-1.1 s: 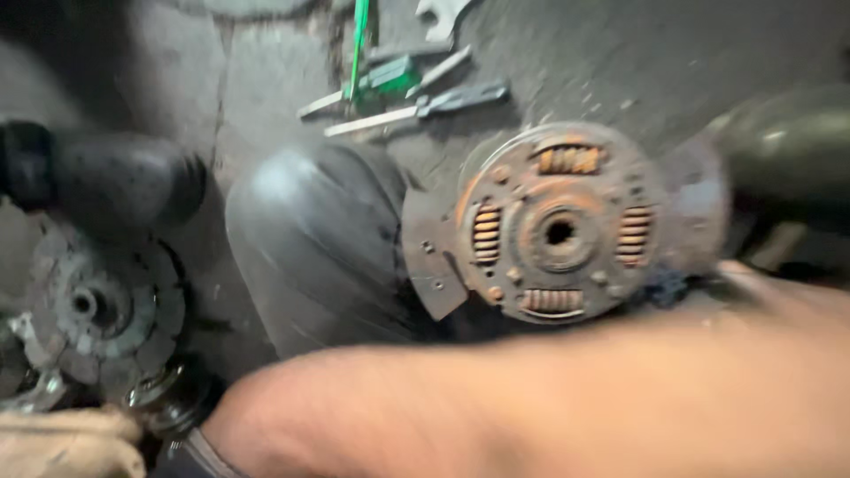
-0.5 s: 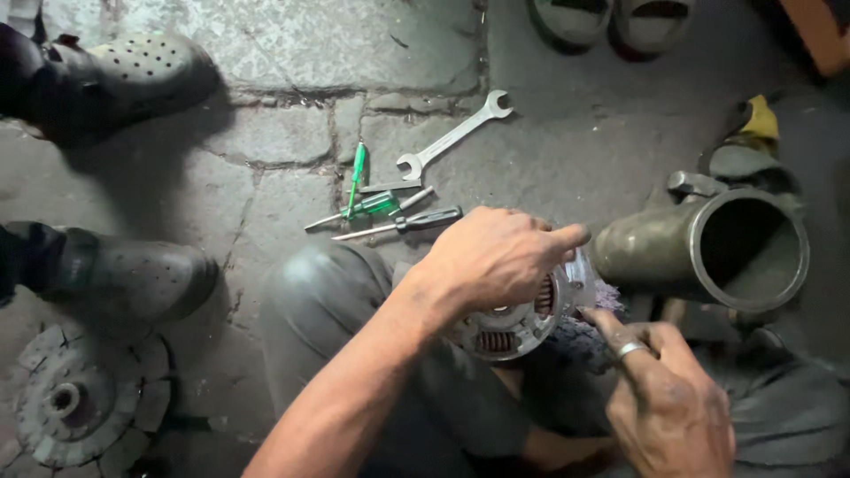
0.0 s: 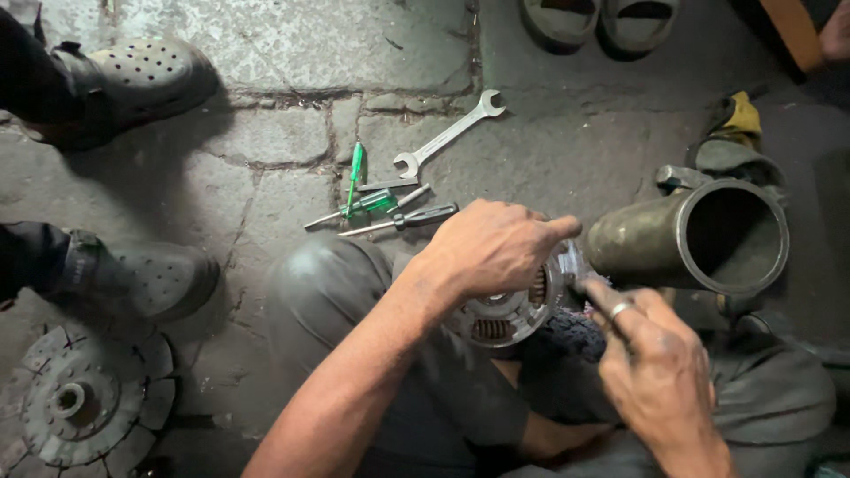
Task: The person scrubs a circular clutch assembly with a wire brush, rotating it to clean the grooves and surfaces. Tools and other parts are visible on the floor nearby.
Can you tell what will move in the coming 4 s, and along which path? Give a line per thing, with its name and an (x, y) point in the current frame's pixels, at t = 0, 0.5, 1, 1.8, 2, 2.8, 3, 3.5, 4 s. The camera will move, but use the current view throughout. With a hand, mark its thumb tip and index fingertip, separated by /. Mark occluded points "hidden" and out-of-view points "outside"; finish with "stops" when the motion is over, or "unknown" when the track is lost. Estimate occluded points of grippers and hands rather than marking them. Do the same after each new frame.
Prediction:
rusty clutch disc with springs: (495, 284) (490, 279) (483, 280) (480, 284) (471, 279) (480, 293) stops
small wire brush: (588, 288) (586, 286) (584, 294) (577, 286) (571, 277) (562, 279) (557, 268) (559, 275) (559, 277)
left hand: (539, 258)/(565, 233) (533, 255)/(562, 231) (525, 252)/(565, 228) (525, 218)/(552, 176) (485, 219)/(470, 193) (496, 231)/(472, 225) stops
right hand: (613, 332)/(588, 283) (609, 332)/(590, 287) (606, 317)/(588, 279) (603, 312)/(582, 269) (598, 308)/(575, 267) (592, 315)/(562, 263) (591, 314)/(559, 263) (587, 309)/(556, 258) (591, 300)/(556, 253)

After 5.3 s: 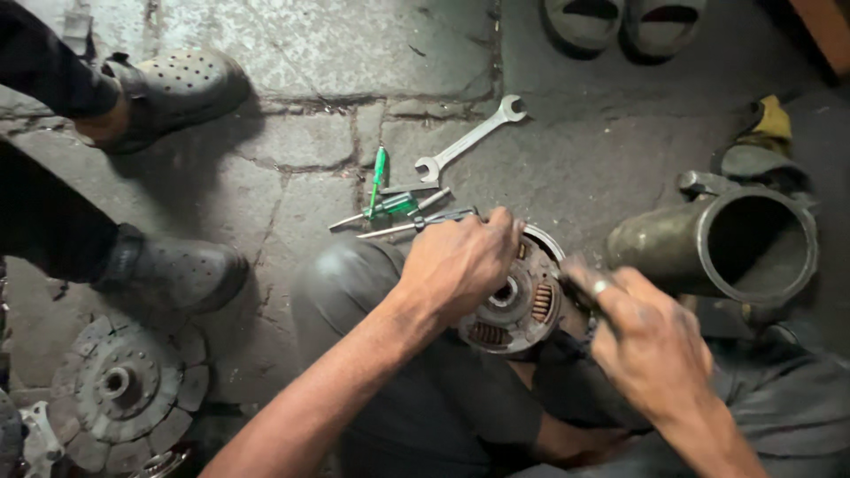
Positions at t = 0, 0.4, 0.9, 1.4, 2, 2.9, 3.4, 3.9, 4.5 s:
small wire brush: (576, 287) (584, 303) (579, 284) (582, 299) (581, 285) (575, 278) (579, 309) (573, 309) (596, 355)
left hand: (523, 231)/(494, 236) (523, 226)/(495, 233) (524, 228)/(496, 236) (521, 225)/(493, 235) (518, 228)/(493, 234) (523, 231)/(497, 235) (518, 226)/(493, 230) (449, 226)/(428, 229) (530, 205)/(515, 186)
right hand: (607, 320)/(571, 269) (605, 322)/(570, 268) (608, 317)/(572, 268) (614, 334)/(581, 285) (607, 326)/(582, 281) (605, 321)/(579, 274) (602, 322)/(572, 273) (602, 340)/(569, 298) (610, 366)/(595, 331)

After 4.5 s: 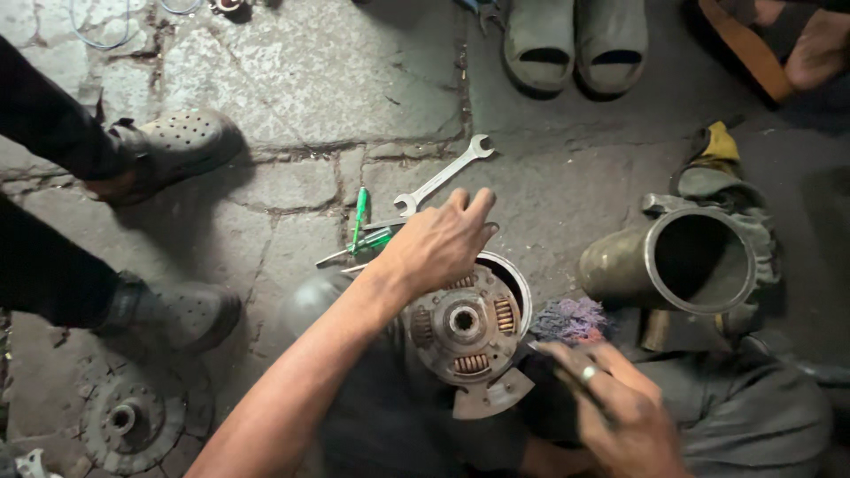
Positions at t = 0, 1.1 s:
small wire brush: (558, 365) (547, 332)
left hand: (491, 230)/(477, 214) (485, 205)/(468, 218)
right hand: (571, 374)/(554, 342) (569, 355)/(546, 315)

